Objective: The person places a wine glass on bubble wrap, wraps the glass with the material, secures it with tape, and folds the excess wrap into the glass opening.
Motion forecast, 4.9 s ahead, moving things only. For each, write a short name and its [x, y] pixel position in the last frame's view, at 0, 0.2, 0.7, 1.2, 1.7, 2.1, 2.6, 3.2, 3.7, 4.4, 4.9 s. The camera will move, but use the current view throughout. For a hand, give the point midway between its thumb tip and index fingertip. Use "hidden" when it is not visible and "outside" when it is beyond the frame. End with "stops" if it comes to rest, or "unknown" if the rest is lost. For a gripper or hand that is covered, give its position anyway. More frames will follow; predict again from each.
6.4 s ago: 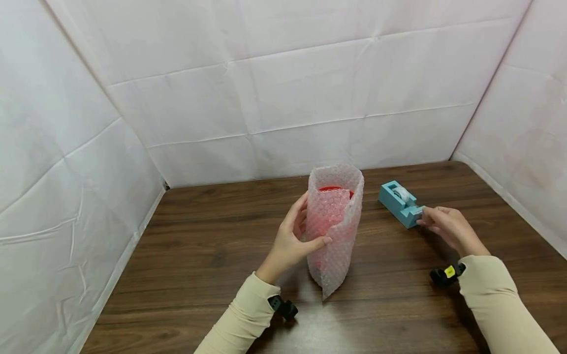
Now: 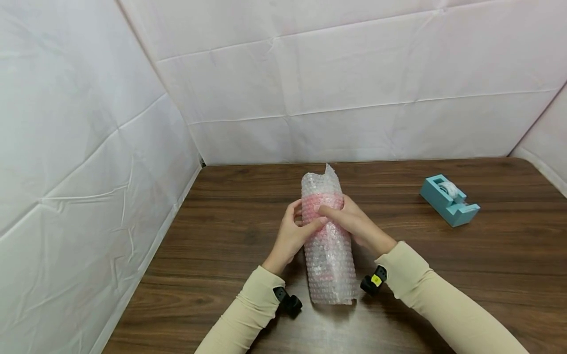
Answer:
red wine glass in bubble wrap: [328, 238] [328, 238] [330, 231] [333, 215] [338, 210] [339, 209] [338, 209] [335, 207] [334, 208] [336, 215] [337, 216]
left hand: [314, 207] [316, 206] [319, 200] [323, 196] [328, 199] [330, 202] [328, 202] [326, 201] [327, 200] [330, 205] [330, 206]
right hand: [320, 204] [322, 203] [330, 194] [337, 188] [342, 193] [343, 196] [350, 192] [356, 205] [346, 207] [348, 218] [348, 219]

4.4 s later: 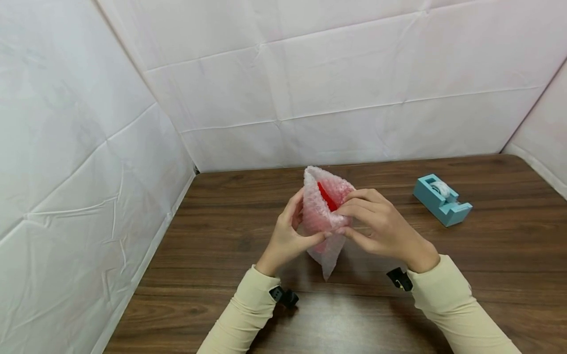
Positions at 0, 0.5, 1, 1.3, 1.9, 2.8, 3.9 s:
right hand: [337, 222] [337, 222] [343, 205] [342, 210] [351, 216] [339, 203] [340, 201]

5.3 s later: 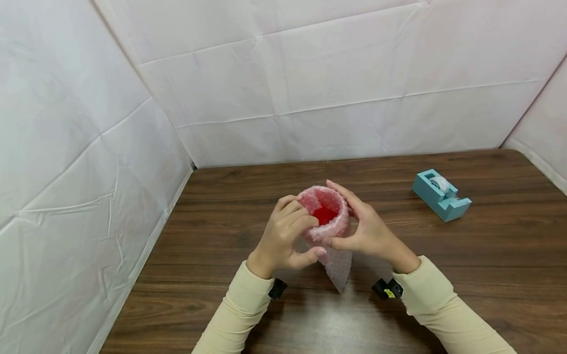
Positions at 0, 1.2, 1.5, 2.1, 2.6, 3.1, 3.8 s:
red wine glass in bubble wrap: [326, 232] [330, 225] [330, 225] [329, 223] [328, 224] [327, 216] hidden
left hand: [322, 234] [325, 209] [326, 208] [323, 207] [324, 208] [323, 202] unknown
right hand: [327, 210] [337, 197] [336, 197] [335, 198] [337, 200] [340, 194] unknown

